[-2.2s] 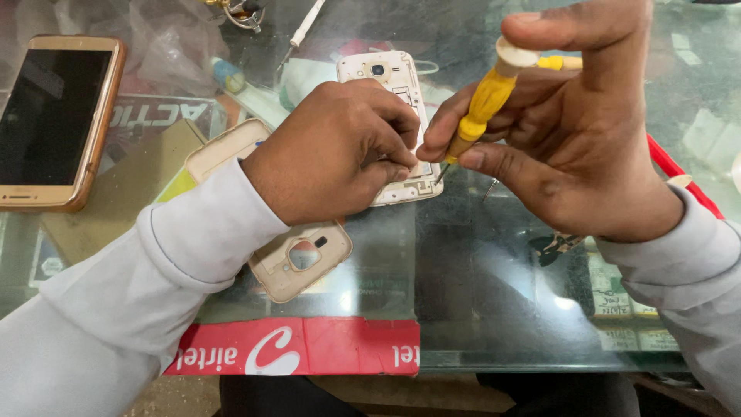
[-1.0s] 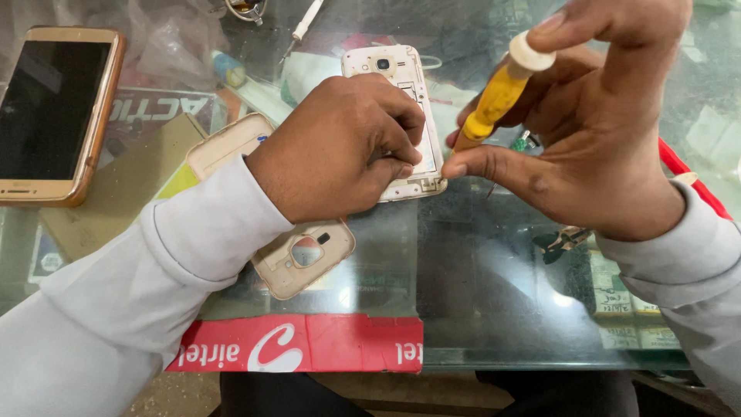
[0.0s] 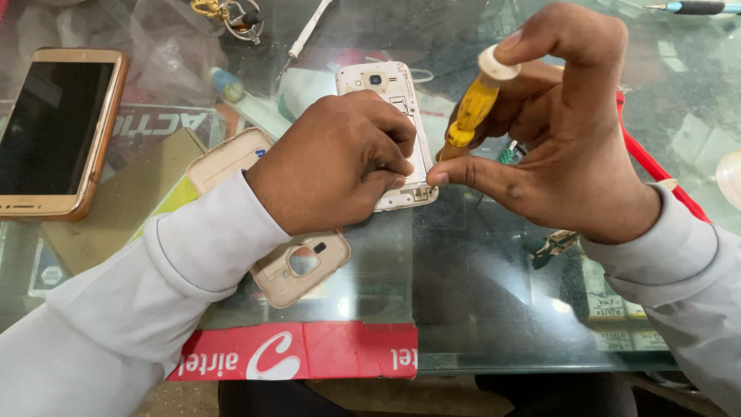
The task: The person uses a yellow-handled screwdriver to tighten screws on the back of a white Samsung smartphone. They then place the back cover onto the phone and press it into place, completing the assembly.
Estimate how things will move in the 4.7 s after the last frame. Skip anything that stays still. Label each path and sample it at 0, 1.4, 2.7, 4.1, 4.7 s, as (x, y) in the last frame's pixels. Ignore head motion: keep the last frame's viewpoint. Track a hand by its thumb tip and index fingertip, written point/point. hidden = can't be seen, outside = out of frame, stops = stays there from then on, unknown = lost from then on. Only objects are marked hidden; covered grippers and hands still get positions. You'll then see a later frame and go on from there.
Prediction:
yellow-handled screwdriver with white cap: (470, 116) (515, 81) (520, 70) (505, 109) (566, 196)
white Samsung smartphone: (389, 136) (390, 137) (413, 219) (425, 149) (471, 174)
left hand: (394, 180)/(402, 174) (395, 182)/(405, 102) (410, 239)/(395, 121) (412, 154)/(406, 48) (404, 170)/(441, 147)
right hand: (445, 172)/(513, 50) (486, 115)/outside (509, 111)/(569, 1) (467, 144)/(480, 54) (490, 180)/(544, 137)

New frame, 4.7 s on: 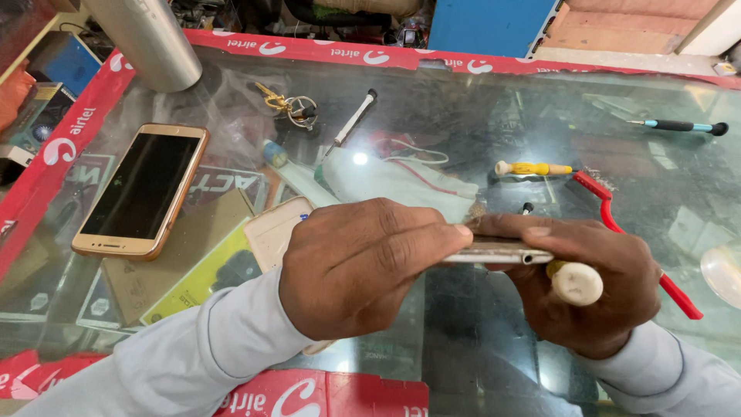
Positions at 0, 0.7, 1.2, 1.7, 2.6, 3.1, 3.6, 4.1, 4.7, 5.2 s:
yellow-handled screwdriver with white cap: (563, 276) (550, 240) (518, 240) (510, 195) (475, 224) (527, 203) (529, 197) (531, 195) (519, 189) (517, 236)
white Samsung smartphone: (480, 251) (454, 238) (449, 245) (437, 268) (436, 296) stops
left hand: (424, 242)/(457, 229) (452, 244)/(441, 182) (446, 232)/(443, 170) (429, 241)/(423, 198) (430, 261)/(397, 222) (278, 237)/(284, 216) (288, 267)/(310, 224) (291, 267)/(313, 219) (339, 267)/(346, 228) (449, 227)/(433, 159)
right hand: (497, 255)/(542, 224) (485, 244)/(510, 198) (462, 253)/(459, 210) (458, 239)/(459, 191) (443, 260)/(453, 212) (475, 197)/(485, 184) (479, 193)/(494, 182) (478, 186)/(493, 179) (483, 180)/(485, 168) (466, 223)/(463, 211)

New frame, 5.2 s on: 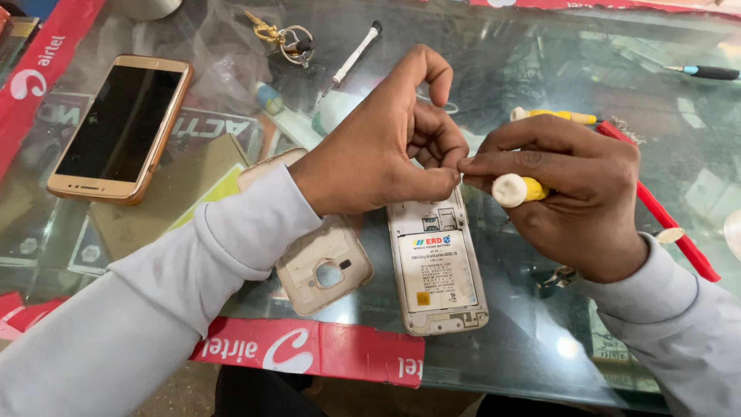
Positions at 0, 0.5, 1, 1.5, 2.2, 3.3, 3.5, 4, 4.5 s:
yellow-handled screwdriver with white cap: (528, 190) (535, 198) (500, 155) (486, 154) (486, 152) (492, 153) (491, 155) (492, 151) (485, 149)
left hand: (455, 180)/(442, 104) (464, 154)/(422, 83) (421, 196)/(441, 131) (424, 198)/(426, 134) (426, 200)/(426, 133) (424, 195)/(421, 137) stops
right hand: (474, 177)/(471, 162) (479, 155)/(493, 142) (476, 174)/(485, 159) (468, 175)/(469, 168) (461, 175)/(464, 172) (465, 180)/(464, 171) (462, 180)/(461, 169) (465, 177)/(463, 172) (461, 174)/(469, 170)

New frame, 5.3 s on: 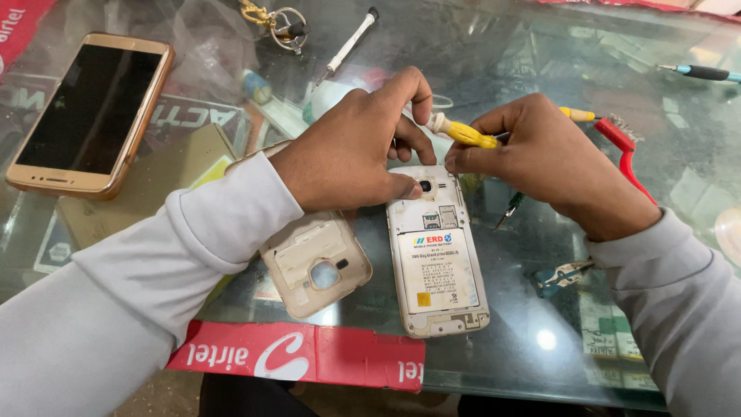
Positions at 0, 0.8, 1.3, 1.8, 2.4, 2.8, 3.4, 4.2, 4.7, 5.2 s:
yellow-handled screwdriver with white cap: (472, 137) (518, 77) (528, 69) (514, 80) (510, 83) (508, 84) (496, 102) (507, 95) (506, 90) (508, 98)
left hand: (415, 194)/(415, 120) (407, 198)/(436, 174) (408, 197)/(442, 172) (405, 198)/(435, 174) (406, 198)/(436, 173) (407, 199)/(437, 173) (407, 197)/(437, 175) (412, 196)/(440, 174) (410, 196)/(436, 177) (410, 197)/(439, 181)
right hand: (455, 163)/(461, 162) (505, 98)/(483, 92) (502, 97)/(506, 57) (508, 109)/(581, 25) (502, 109)/(563, 42) (496, 109)/(559, 43) (466, 139)/(545, 47) (467, 137)/(553, 47) (463, 139)/(544, 29) (458, 136)/(552, 44)

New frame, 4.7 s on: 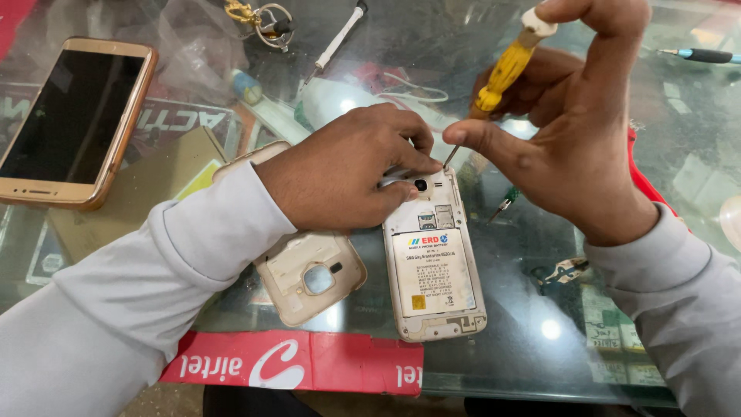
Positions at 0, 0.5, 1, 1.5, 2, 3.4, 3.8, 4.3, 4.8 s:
yellow-handled screwdriver with white cap: (500, 81) (503, 90) (495, 91) (490, 93) (499, 89) (502, 94) (494, 92) (480, 94) (519, 83)
right hand: (458, 133)/(538, 17) (452, 130)/(547, 32) (450, 149)/(537, 36) (459, 144)/(546, 30) (456, 140)/(553, 15) (454, 144)/(547, 52) (449, 142)/(539, 46) (457, 142)/(521, 47) (490, 117)/(594, 24)

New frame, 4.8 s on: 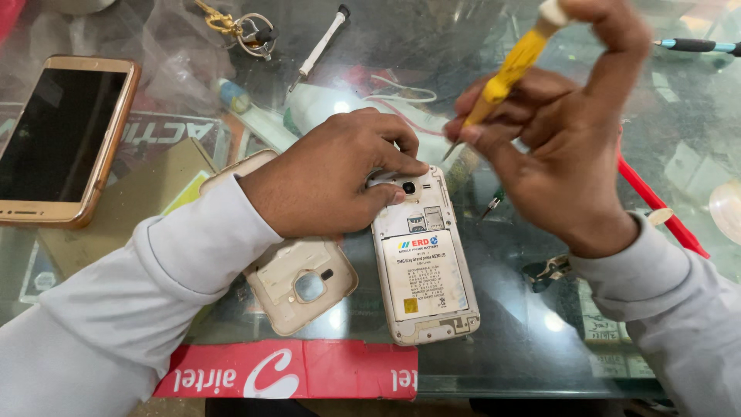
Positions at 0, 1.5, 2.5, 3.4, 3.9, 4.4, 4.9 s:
yellow-handled screwdriver with white cap: (502, 81) (461, 107) (452, 100) (452, 100) (452, 100) (452, 100) hidden
white Samsung smartphone: (424, 254) (421, 246) (421, 246) (411, 243) (387, 132) (404, 119) (427, 120)
gold Samsung back cover: (284, 244) (223, 137) (537, 25) (504, 35) (490, 37) (421, 113) (431, 120)
left hand: (395, 202)/(422, 177) (45, 113)/(48, 94) (437, 280)/(370, 141) (405, 246)/(396, 157) (380, 116)/(362, 47) (372, 73)/(378, 13) (409, 109)/(401, 38)
right hand: (477, 116)/(571, 20) (474, 126)/(468, 80) (553, 49)/(558, 50) (517, 63)/(527, 52) (515, 83)/(512, 33) (452, 144)/(433, 101) (444, 156)/(434, 120)

